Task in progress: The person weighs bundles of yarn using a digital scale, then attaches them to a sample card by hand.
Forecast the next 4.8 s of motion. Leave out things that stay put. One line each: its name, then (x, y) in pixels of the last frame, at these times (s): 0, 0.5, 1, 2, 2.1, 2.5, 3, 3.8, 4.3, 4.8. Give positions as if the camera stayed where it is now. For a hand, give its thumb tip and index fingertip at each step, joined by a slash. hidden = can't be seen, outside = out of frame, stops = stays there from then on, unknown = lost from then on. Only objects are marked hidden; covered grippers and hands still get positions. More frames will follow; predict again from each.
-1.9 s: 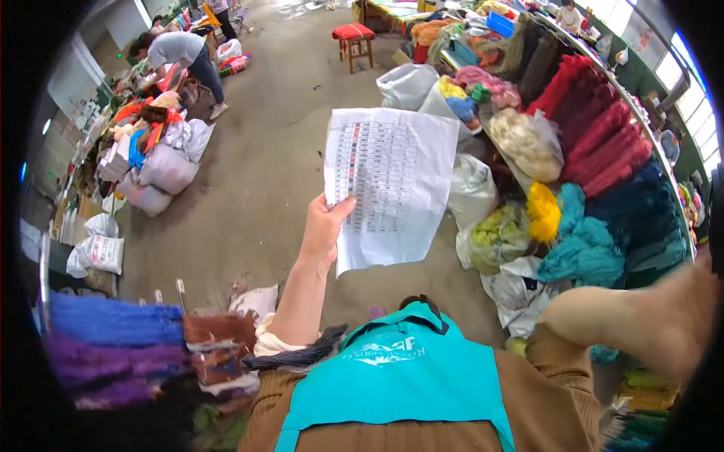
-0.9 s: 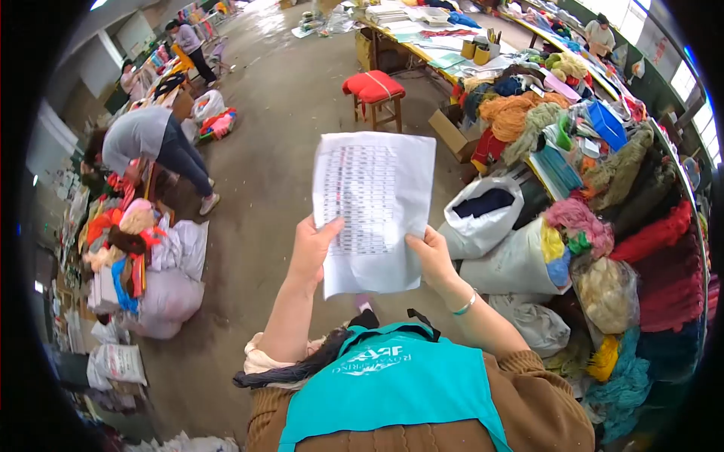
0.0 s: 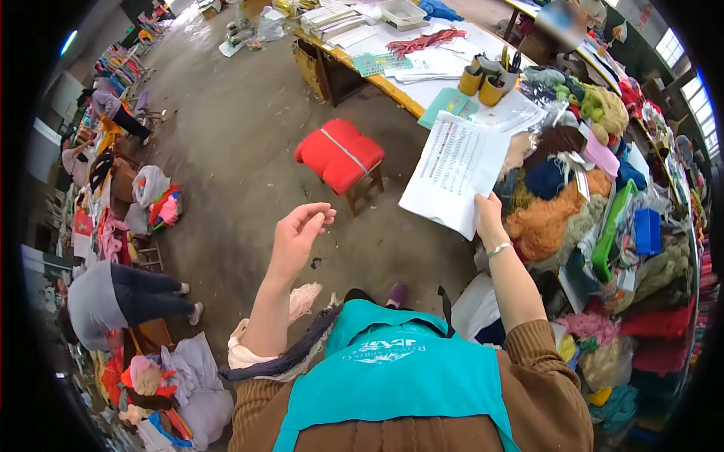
printed paper chart: (456, 172) (456, 123) (445, 99) (430, 87) (432, 93) stops
translucent plastic tub: (404, 12) (404, 12) (404, 12) (404, 12) (404, 12) (404, 12) (404, 12) (401, 21) (390, 21) (398, 19)
dark grey yarn skein: (283, 362) (262, 156) (307, 84) (302, 14) (298, 11) (303, 18) (316, 25) (339, 24) (333, 24) (333, 16)
pale peach yarn skein: (249, 351) (235, 145) (292, 73) (296, 10) (291, 7) (289, 12) (308, 20) (339, 23) (331, 22) (331, 14)
left hand: (321, 215)/(329, 207) (314, 76)/(320, 76) (321, 41)/(324, 43) (329, 4)/(334, 6) (328, 2)/(333, 3) (336, 5)/(339, 7) (357, 9)/(356, 9) (387, 13)/(389, 19) (372, 17)/(376, 22) (374, 6)/(369, 12)
right hand: (475, 196)/(473, 186) (467, 134)/(469, 128) (458, 104)/(458, 101) (439, 87)/(441, 87) (442, 93)/(446, 93) (423, 44)/(423, 48) (426, 16)/(425, 20) (423, 22)/(425, 24) (411, 27)/(411, 28) (395, 37)/(401, 40)

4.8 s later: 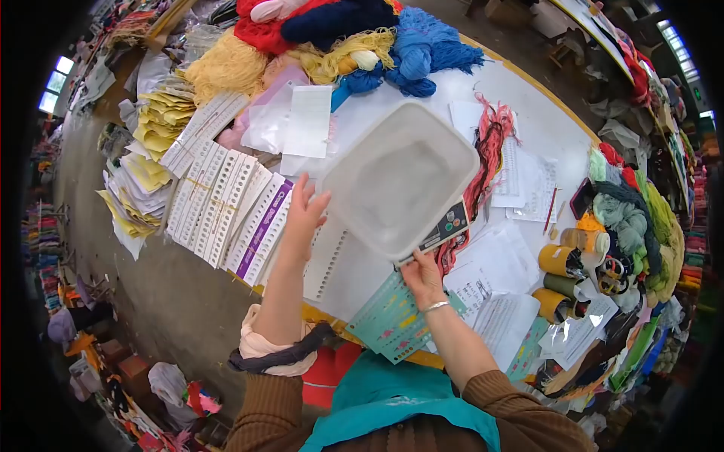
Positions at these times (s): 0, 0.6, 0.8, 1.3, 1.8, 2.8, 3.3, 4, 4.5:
translucent plastic tub: (399, 181) (393, 157) (393, 156) (405, 164) stops
digital scale: (439, 232) (391, 225) stops
dark grey yarn skein: (281, 356) (282, 338) (280, 350) (282, 424) outside outside (543, 443) (514, 442) (514, 442)
pale peach yarn skein: (266, 342) (269, 324) (267, 334) (257, 422) outside outside outside outside outside
left hand: (329, 195)/(309, 179) (331, 180)/(321, 164) (322, 186)/(311, 174) (271, 281)/(269, 254) (294, 377)/(283, 348) outside outside outside outside
right hand: (414, 249)/(421, 232) (376, 237)/(367, 236) (379, 235)/(370, 235) (419, 228)/(417, 246) (373, 323)/(370, 318) outside outside outside outside

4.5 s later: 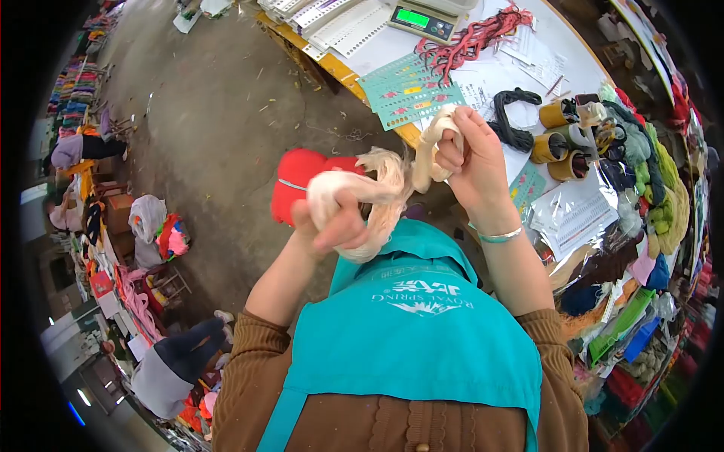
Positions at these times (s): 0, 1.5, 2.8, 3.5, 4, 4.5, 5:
pale peach yarn skein: (362, 192) (338, 142) (195, 176) (151, 251) (164, 243) (188, 210) (230, 190)
red cushioned stool: (305, 186) (305, 186) (305, 186) (310, 191) (312, 187) (364, 168) (398, 172)
left hand: (308, 210)/(372, 197) (369, 146)/(373, 142) (76, 167)/(82, 172) (90, 276)/(92, 271) (106, 253)/(109, 249) (120, 222)/(124, 215) (155, 181)/(160, 170)
right hand: (460, 114)/(448, 115) (401, 150)/(395, 142) outside (315, 190)/(322, 185) (318, 187)/(319, 192) (366, 170)/(367, 176) (412, 172)/(414, 176)

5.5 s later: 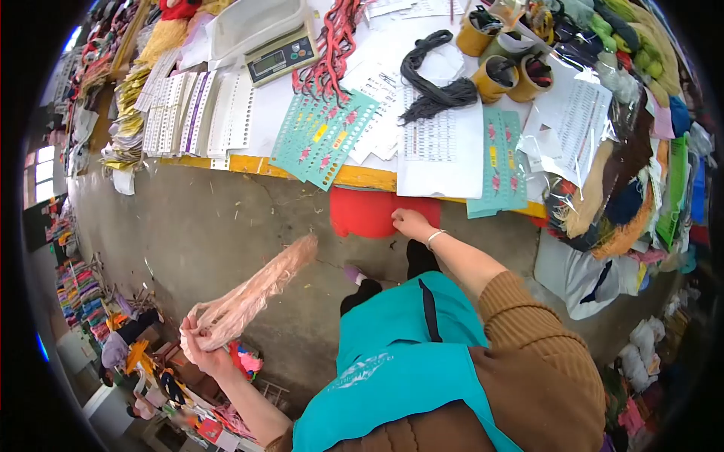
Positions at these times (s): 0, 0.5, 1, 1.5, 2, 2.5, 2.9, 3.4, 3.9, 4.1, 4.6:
pale peach yarn skein: (249, 296) (200, 278) (154, 274) (134, 266) (126, 256) (127, 246) (124, 244) (120, 246) (128, 231) stops
red cushioned stool: (382, 210) (357, 212) stops
left hand: (185, 332)/(183, 317) (169, 285)/(176, 261) (150, 274)/(161, 249) (135, 268)/(135, 236) (128, 252)/(128, 222) (128, 241)/(129, 213) (122, 238)/(126, 212) (113, 234)/(124, 215) (127, 228)/(134, 200) stops
right hand: (395, 221)/(394, 217) (285, 246)/(286, 244) (166, 278)/(167, 273) (145, 256)/(146, 257) (134, 250)/(139, 248) (138, 240)/(140, 237) (135, 229)/(136, 226) (124, 230)/(123, 228) (140, 225)/(143, 221) stops

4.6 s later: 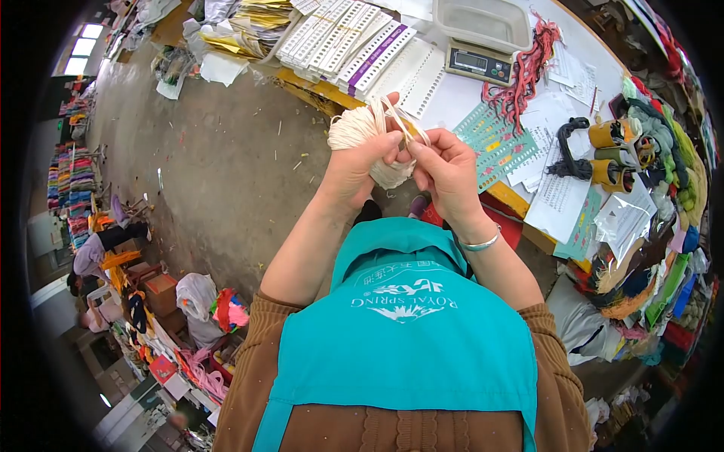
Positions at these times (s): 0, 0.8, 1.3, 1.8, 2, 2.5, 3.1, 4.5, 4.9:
pale peach yarn skein: (362, 131) (359, 134) (350, 139) stops
left hand: (396, 137)/(395, 102) (395, 142)/(387, 102) (388, 146)/(379, 106) (385, 150)/(375, 110) (386, 152)/(370, 108) (385, 158)/(372, 105) (376, 156)/(371, 105) (385, 146)/(389, 113) (385, 145)/(388, 113)
right hand: (417, 142)/(413, 145) (419, 142)/(412, 146) (416, 142)/(410, 147) (412, 145)/(409, 153) (411, 147)/(409, 154) (404, 158)/(401, 156) (415, 149)/(411, 149) (403, 147)/(403, 146) (404, 146)/(405, 149)

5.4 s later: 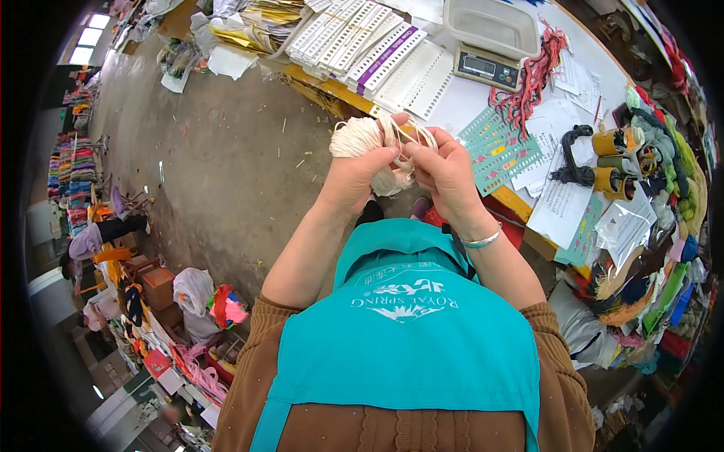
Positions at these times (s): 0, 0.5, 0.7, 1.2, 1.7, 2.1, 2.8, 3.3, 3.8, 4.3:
left hand: (397, 148)/(403, 117) (371, 141)/(395, 128) (373, 134)/(402, 125) (396, 145)/(402, 120) (390, 145)/(397, 115) (396, 147)/(394, 107) (393, 137)/(391, 108) (389, 144)/(386, 110) stops
right hand: (413, 144)/(410, 140) (435, 135)/(425, 141) (410, 143)/(401, 140) (410, 149)/(408, 148) (415, 148)/(417, 148) (411, 147)/(412, 150) (417, 144)/(415, 142) (406, 143)/(406, 144) stops

